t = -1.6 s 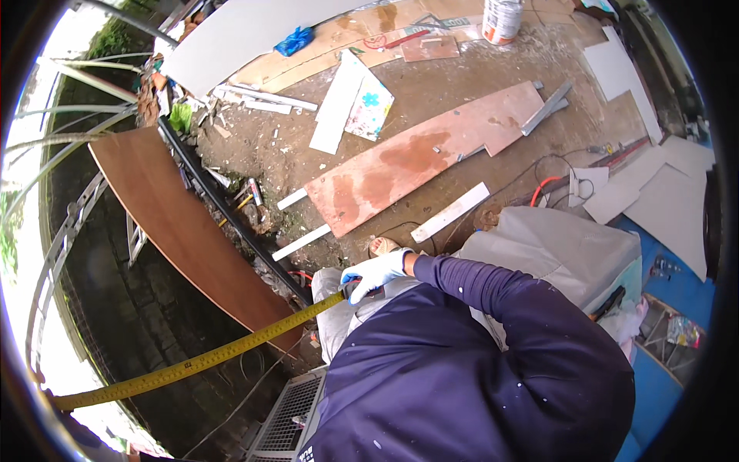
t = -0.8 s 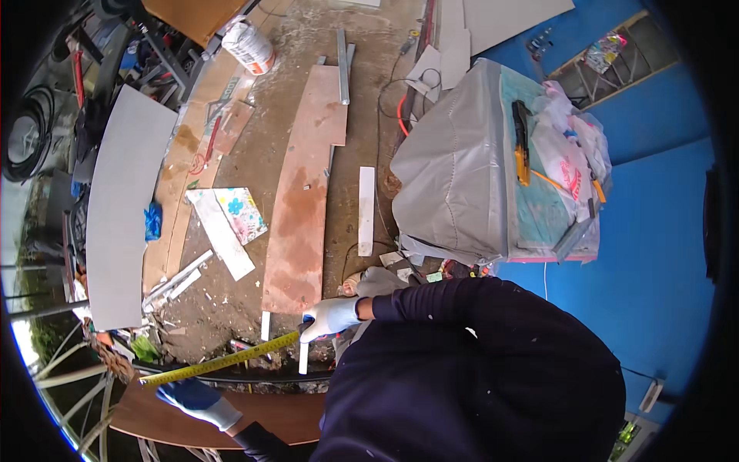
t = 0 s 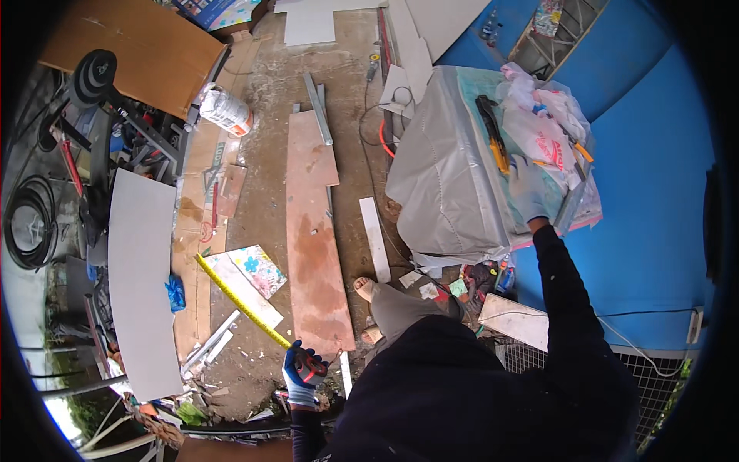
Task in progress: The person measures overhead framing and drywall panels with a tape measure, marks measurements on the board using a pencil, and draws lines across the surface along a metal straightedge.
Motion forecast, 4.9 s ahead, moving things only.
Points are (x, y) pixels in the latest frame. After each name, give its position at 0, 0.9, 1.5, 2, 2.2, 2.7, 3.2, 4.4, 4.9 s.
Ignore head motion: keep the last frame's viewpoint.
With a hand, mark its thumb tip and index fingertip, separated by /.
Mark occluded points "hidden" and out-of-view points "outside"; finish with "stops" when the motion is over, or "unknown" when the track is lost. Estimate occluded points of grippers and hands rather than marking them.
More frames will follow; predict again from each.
red and black tape measure with yellow blade: (308, 365) (226, 296) (183, 153) (199, 78) (210, 60) (234, 51) (222, 78) (700, 277) hidden
left hand: (291, 351)/(298, 342) (213, 272)/(226, 271) (186, 140)/(194, 142) (199, 77)/(205, 78) (209, 58)/(215, 58) (255, 8)/(263, 13) (300, 2)/(314, 11) (421, 160)/(425, 174) (443, 163)/(450, 177)
right hand: (509, 169)/(510, 158) (473, 111)/(478, 105) (226, 123)/(230, 125) (190, 73)/(200, 76) (200, 55)/(212, 57) (226, 46)/(239, 47) (219, 88)/(237, 87) unknown

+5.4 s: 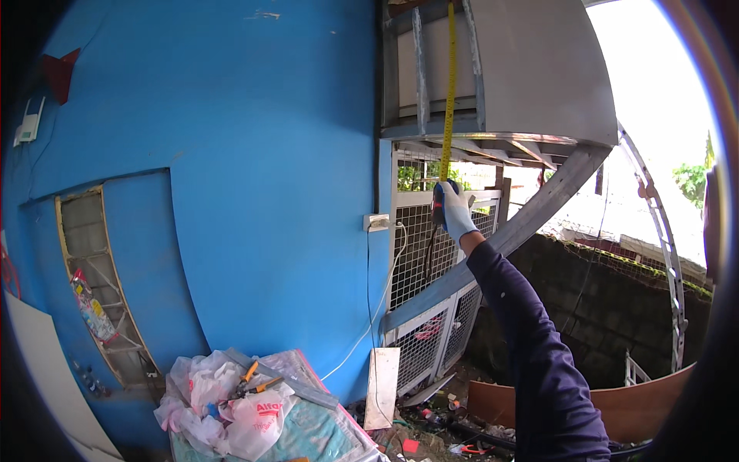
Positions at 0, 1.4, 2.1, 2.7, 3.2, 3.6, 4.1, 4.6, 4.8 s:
red and black tape measure with yellow blade: (441, 204) (473, 196) (472, 194) (471, 195) (461, 193) (429, 186) (312, 353) outside hidden
left hand: outside (385, 457)/(388, 452) (382, 458)/(387, 453) (383, 451)/(389, 447) (393, 454)/(391, 441) (389, 436)/(394, 433) (308, 440)/(295, 428) unknown
right hand: (445, 180)/(444, 180) (471, 180)/(472, 177) (470, 180)/(472, 175) (471, 181)/(473, 177) (461, 179)/(459, 177) (433, 169)/(426, 167) (311, 334)/(292, 326) unknown

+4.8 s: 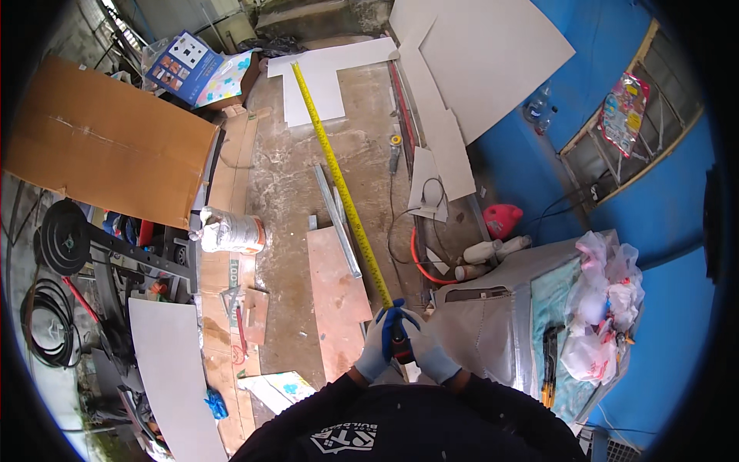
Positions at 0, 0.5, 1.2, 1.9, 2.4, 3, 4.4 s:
red and black tape measure with yellow blade: (400, 341) (325, 302) (317, 118) (295, 59) (305, 34) (334, 30) (343, 118)
left hand: (393, 311)/(401, 303) (310, 277)/(322, 274) (320, 122)/(329, 129) (300, 66)/(307, 73) (309, 38)/(315, 44) (334, 29)/(337, 33) (331, 120)/(329, 128)
right hand: (404, 322)/(398, 312) (336, 233)/(340, 236) (324, 59)/(324, 67) (321, 34)/(321, 38) (319, 20)/(319, 24) (350, 23)/(350, 27) (354, 47)/(354, 46)

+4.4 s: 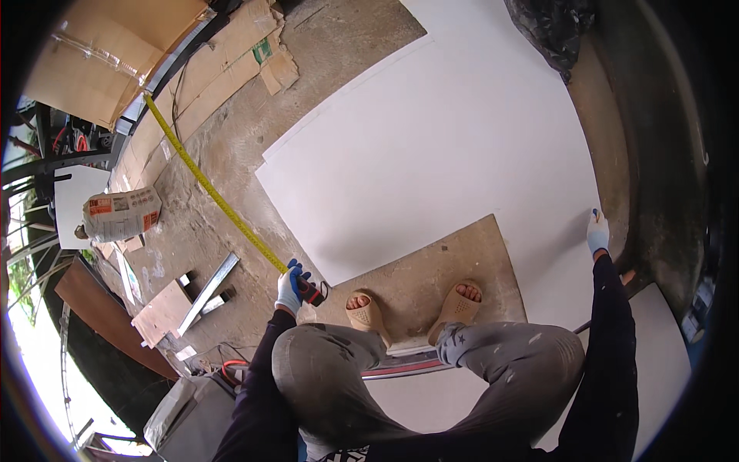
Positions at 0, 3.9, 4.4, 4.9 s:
red and black tape measure with yellow blade: (312, 292) hidden outside (145, 423)
white T-shaped drywall panel: (445, 150) (76, 286) (81, 311) (80, 328)
left hand: (297, 269)/(293, 260) outside outside (160, 434)/(166, 421)

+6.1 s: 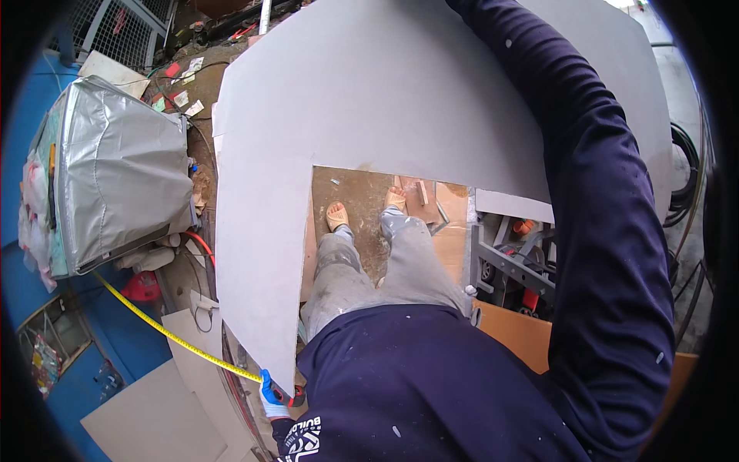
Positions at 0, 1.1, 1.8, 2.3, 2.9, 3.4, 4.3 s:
red and black tape measure with yellow blade: (289, 395) (350, 285) (351, 246) (346, 244) (347, 281) (364, 270) (343, 259)
white T-shaped drywall panel: (375, 110) (311, 130) (316, 135) (305, 147) (297, 156) (293, 166) (293, 166)
orange pencil: hidden hidden hidden hidden hidden (296, 215) (233, 237)
left hand: (264, 373)/(271, 364) (330, 272)/(329, 274) (336, 239)/(338, 241) (333, 235)/(337, 236) (337, 271)/(339, 270) (354, 272)/(362, 264) (343, 261)/(343, 259)
right hand: outside (365, 11)/(373, 11) (367, 40)/(374, 35) (362, 48)/(365, 46) (320, 70)/(317, 68) (300, 219)/(300, 217) (234, 246)/(236, 246)

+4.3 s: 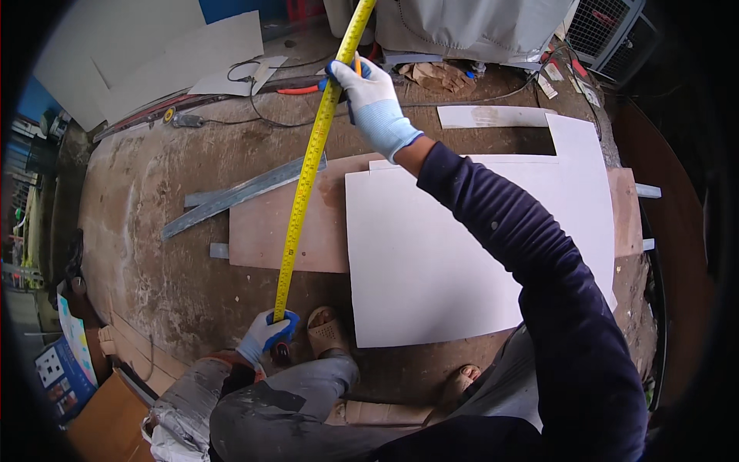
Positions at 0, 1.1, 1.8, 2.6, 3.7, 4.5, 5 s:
red and black tape measure with yellow blade: (279, 341) (362, 217) (385, 285) (391, 235) (385, 151) (347, 110) (337, 71)
orange pencil: (358, 67) (585, 364) (585, 367) (585, 372) hidden (551, 412) (464, 337)
left hand: (287, 322)/(292, 320) (397, 223)/(394, 221) (418, 314)/(428, 295) (426, 247)/(416, 247) (412, 168)/(397, 164) (352, 133)/(349, 126) (340, 88)/(348, 75)
right hand: (335, 65)/(333, 75) (612, 332)/(606, 325) (633, 402)/(637, 390) (573, 376)/(563, 375) (354, 447)/(355, 446) (545, 415)/(545, 413) (461, 347)/(464, 342)

